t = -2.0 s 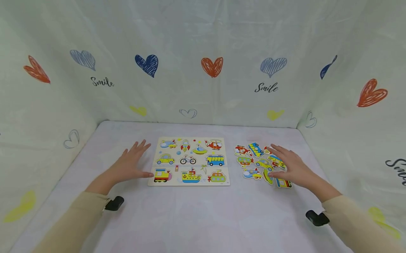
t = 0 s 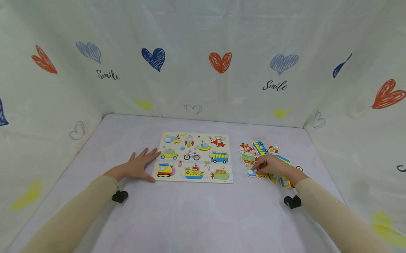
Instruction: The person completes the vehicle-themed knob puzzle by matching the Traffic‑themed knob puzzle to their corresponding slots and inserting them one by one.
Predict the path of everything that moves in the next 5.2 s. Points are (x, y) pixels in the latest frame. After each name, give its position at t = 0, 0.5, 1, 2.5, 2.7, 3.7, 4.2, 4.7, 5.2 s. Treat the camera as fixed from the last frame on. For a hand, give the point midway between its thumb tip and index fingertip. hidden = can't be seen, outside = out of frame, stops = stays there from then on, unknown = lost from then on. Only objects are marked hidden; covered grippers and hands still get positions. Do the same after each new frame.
blue and yellow airplane puzzle piece: (255, 173) (255, 173) (253, 172) (208, 150) (201, 149) (177, 140) (172, 140) stops
right hand: (253, 173) (253, 172) (252, 171) (206, 150) (199, 147) (173, 136) (168, 136) stops

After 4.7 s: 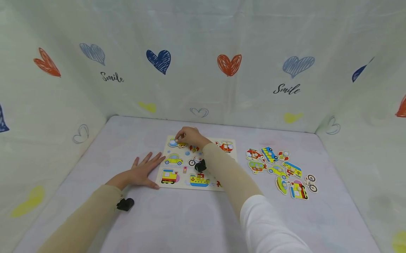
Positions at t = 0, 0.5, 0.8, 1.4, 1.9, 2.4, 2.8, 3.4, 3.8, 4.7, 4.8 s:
right hand: (173, 141) (172, 142) (172, 142) (172, 142) (173, 142) (178, 139) (188, 144) (210, 153) (232, 156) (277, 156) (279, 155)

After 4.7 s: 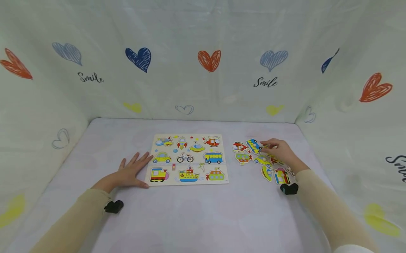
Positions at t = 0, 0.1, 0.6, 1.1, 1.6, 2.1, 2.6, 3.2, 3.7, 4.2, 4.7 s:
red and white rocket puzzle piece: (267, 146) (267, 146) (267, 145) (266, 146) (267, 145) (263, 143) (250, 143) (235, 142) (218, 142) (202, 144) (191, 144)
right hand: (261, 147) (263, 147) (269, 145) (268, 146) (268, 144) (264, 142) (251, 142) (234, 141) (217, 141) (199, 142) (189, 142)

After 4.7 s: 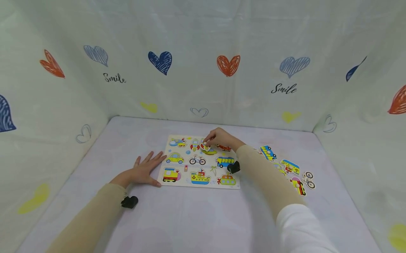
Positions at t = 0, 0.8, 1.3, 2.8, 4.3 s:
red and white rocket puzzle piece: (205, 146) (195, 146) stops
right hand: (202, 144) (193, 144) (191, 144) (192, 146) (222, 151)

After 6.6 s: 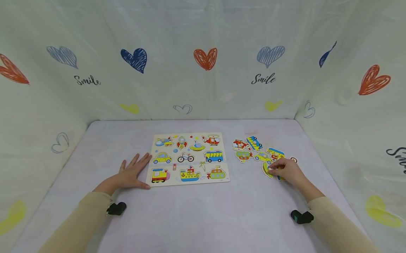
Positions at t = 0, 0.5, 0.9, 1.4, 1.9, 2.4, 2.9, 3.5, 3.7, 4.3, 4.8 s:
yellow flying saucer puzzle piece: (268, 169) (261, 166) (246, 162) (224, 157) (207, 150) (198, 146) stops
right hand: (268, 171) (263, 167) (247, 163) (223, 157) (206, 150) (197, 146) (194, 146) (194, 147) (194, 147) (194, 148) (203, 147)

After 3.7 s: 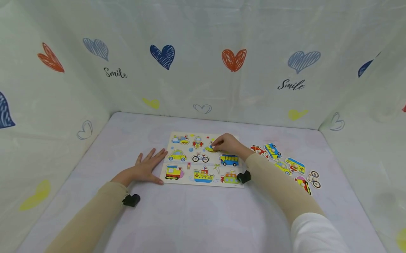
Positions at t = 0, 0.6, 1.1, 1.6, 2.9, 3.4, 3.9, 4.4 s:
right hand: (210, 148) (210, 148) (219, 149) (234, 151) (273, 159) (262, 152) (258, 152) (258, 154)

